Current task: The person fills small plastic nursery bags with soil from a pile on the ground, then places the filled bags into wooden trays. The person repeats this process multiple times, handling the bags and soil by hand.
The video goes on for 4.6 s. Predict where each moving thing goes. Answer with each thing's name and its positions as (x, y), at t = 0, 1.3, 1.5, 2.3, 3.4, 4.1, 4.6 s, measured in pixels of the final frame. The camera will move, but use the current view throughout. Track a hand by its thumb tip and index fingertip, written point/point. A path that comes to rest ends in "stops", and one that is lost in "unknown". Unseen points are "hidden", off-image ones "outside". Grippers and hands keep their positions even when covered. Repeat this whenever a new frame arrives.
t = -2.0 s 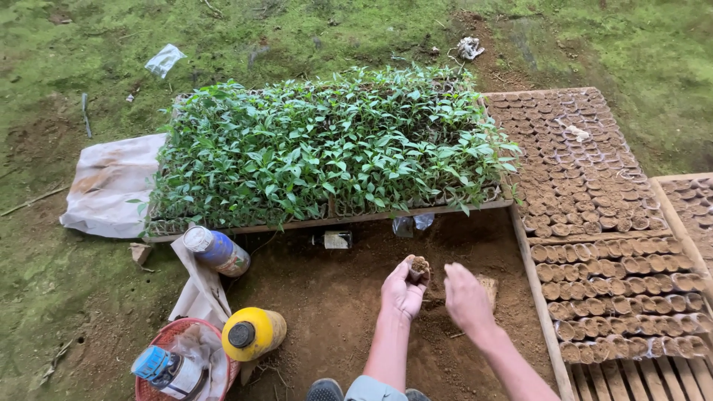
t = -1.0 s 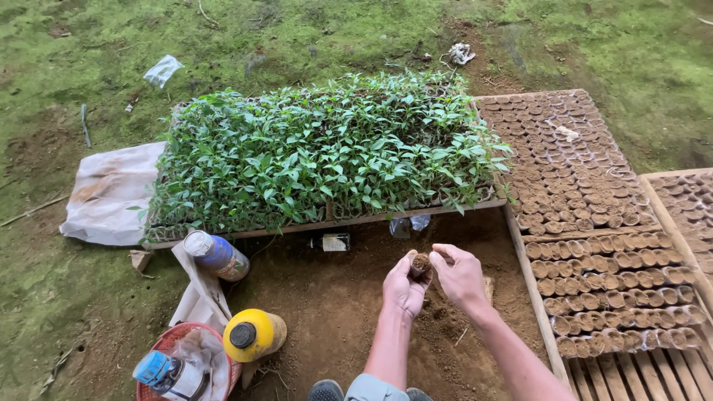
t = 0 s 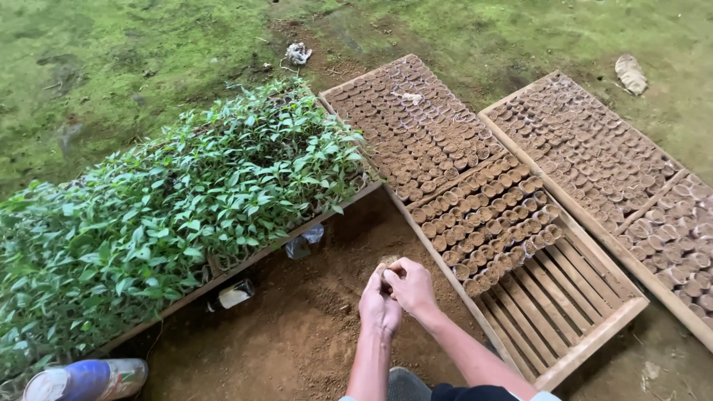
small plastic nursery bag: (388, 278) (321, 285) (325, 284) (427, 273) (547, 208) hidden hidden
left hand: (376, 274)/(383, 263) (308, 282)/(312, 274) (314, 278)/(319, 268) (419, 262)/(422, 253) (511, 239)/(508, 237) (469, 254)/(470, 254) (341, 287)/(344, 287)
right hand: (388, 275)/(387, 275) (323, 275)/(320, 273) (319, 280)/(323, 273) (431, 267)/(425, 260) (553, 203)/(549, 201) (554, 214)/(557, 206) (382, 263)/(382, 259)

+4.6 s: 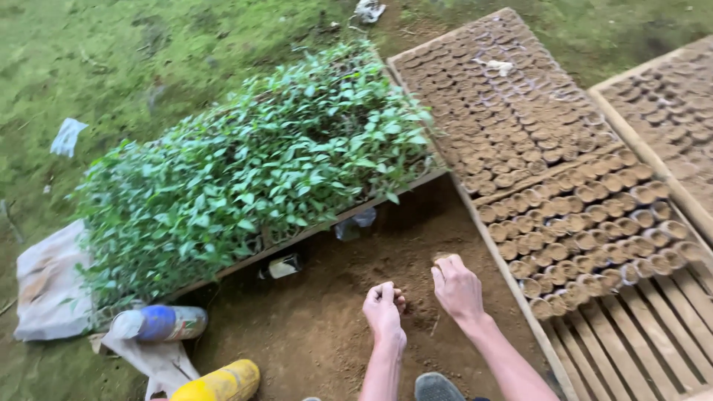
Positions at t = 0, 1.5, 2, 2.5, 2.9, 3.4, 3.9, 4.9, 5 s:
small plastic nursery bag: (364, 217) (377, 272) (381, 279) (380, 273) (381, 275) (366, 278) (368, 279) stops
left hand: (387, 286)/(391, 286) (370, 273)/(375, 275) (374, 278)/(377, 281) (385, 292)/(369, 269) (374, 283)/(377, 283) (359, 287)/(360, 288) (362, 290)/(364, 292) (365, 289)/(368, 287) (364, 290)/(368, 287)
right hand: (435, 270)/(436, 265) (388, 263)/(386, 264) (379, 285)/(370, 275) (378, 280)/(383, 256) (381, 281)/(377, 264) (373, 304)/(374, 270) (369, 295)/(370, 286) (382, 290)/(366, 278) (383, 290)/(368, 281)

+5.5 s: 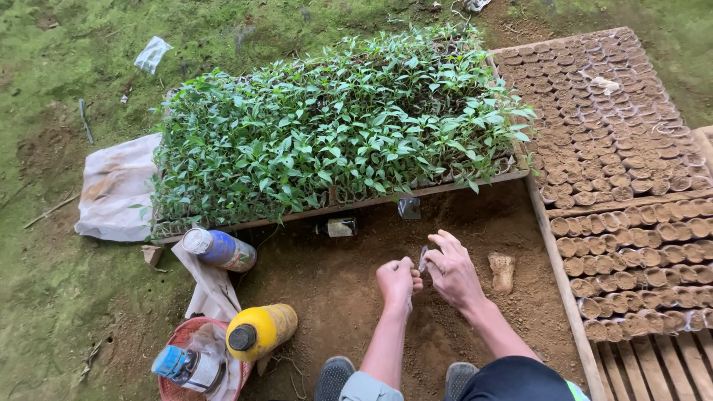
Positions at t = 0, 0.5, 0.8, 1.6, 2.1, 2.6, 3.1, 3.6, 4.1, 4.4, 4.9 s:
small plastic nursery bag: (422, 260) (404, 265) (402, 260) (406, 254) (406, 255) (403, 253) (399, 251) (402, 250) (408, 248) (412, 248) (400, 252)
left hand: (406, 261)/(412, 267) (395, 255)/(399, 250) (387, 251)/(393, 245) (390, 247)/(393, 244) (393, 247)/(396, 245) (387, 249)/(390, 244) (385, 249)/(392, 242) (385, 244)/(394, 236) (397, 239)/(403, 232) (398, 240)/(405, 232) (382, 247)/(392, 242)
right hand: (429, 261)/(427, 260) (428, 244)/(431, 229) (412, 287)/(415, 257) (413, 248)/(407, 240) (415, 253)/(401, 246) (419, 245)/(417, 237) (414, 293)/(422, 267) (444, 282)/(437, 280) (416, 245)/(407, 236) (424, 254)/(414, 244) (423, 254)/(426, 238)

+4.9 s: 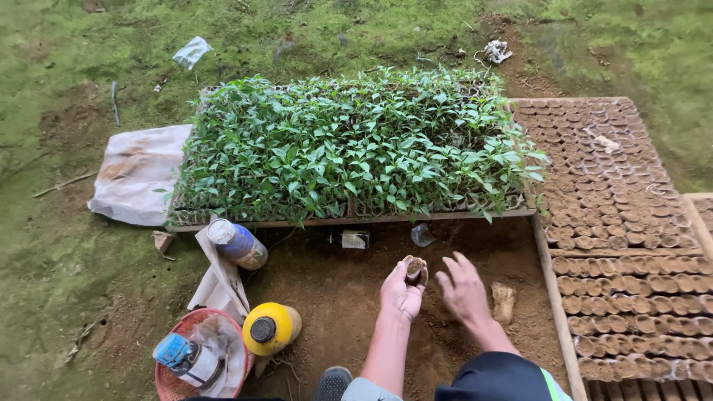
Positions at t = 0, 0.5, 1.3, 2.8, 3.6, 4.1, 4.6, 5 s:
small plastic nursery bag: (414, 268) (415, 266) (441, 259) (433, 268) (464, 275) (535, 304) (700, 376) outside
left hand: (398, 261)/(407, 257) (401, 258)/(417, 254) (423, 255)/(432, 245) (415, 260)/(428, 254) (449, 262)/(461, 259) (528, 288)/(538, 284) (653, 350)/(645, 337) (670, 352)/(669, 347)
right hand: (440, 272)/(443, 257) (453, 332)/(444, 306) (457, 256)/(453, 245) (466, 312)/(459, 305) (467, 265)/(473, 257) (542, 301)/(542, 292) (705, 383)/(711, 369) outside

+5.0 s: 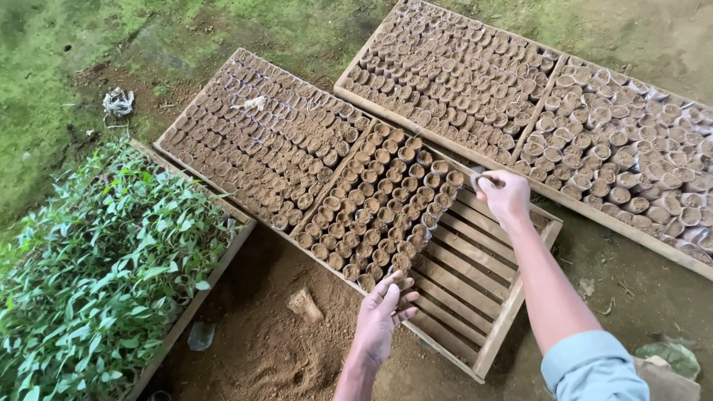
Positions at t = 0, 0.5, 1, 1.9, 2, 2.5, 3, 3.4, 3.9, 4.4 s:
small plastic nursery bag: (481, 183) (469, 183) (456, 182) hidden hidden hidden hidden hidden hidden hidden
small plastic nursery bag: (202, 335) (202, 335) (202, 335) (202, 335) (202, 335) (215, 353) (261, 363) (266, 363) (275, 358) (265, 363)
left hand: (395, 287)/(402, 272) (400, 284)/(404, 269) (425, 285)/(429, 270) (232, 377)/(258, 368) (224, 389)/(242, 379) outside/(218, 394) (239, 376)/(232, 371) (238, 377)/(234, 372) (251, 382)/(246, 374) (242, 380)/(244, 384)
right hand: (481, 183)/(478, 175) (470, 178)/(472, 177) (456, 172)/(458, 172) (261, 333)/(259, 331) (237, 344)/(233, 338) (203, 367)/(207, 365) (238, 366)/(242, 373) (257, 369)/(254, 356) (266, 354)/(263, 347) (270, 355)/(271, 358)

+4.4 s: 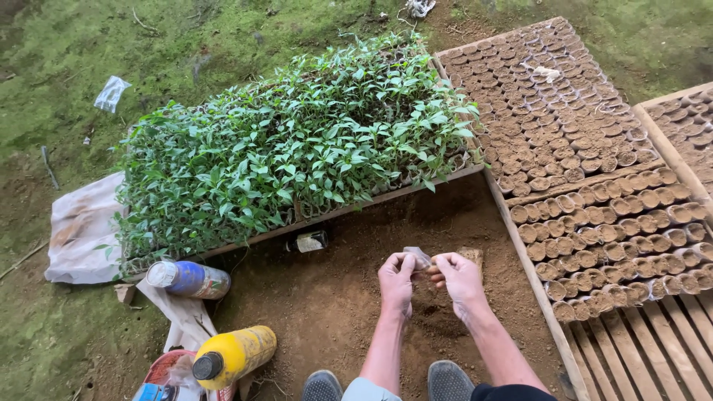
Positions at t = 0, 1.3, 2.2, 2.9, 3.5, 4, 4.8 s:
small plastic nursery bag: (417, 258) (412, 251) (356, 254) (355, 253) (342, 251) (341, 249) (348, 253)
flat wooden scraper: (472, 261) (472, 261) (472, 261) (448, 254) (402, 249) (390, 269) (366, 256)
left hand: (414, 255)/(416, 259) (417, 265)/(412, 252) (354, 262)/(357, 260) (353, 260)/(356, 259) (341, 260)/(344, 258) (340, 257)/(343, 256) (344, 262)/(348, 260)
right hand: (438, 255)/(433, 258) (417, 261)/(414, 265) (362, 246)/(363, 231) (443, 247)/(453, 256) (419, 251)/(405, 243) (407, 264)/(392, 262) (377, 252)/(364, 251)

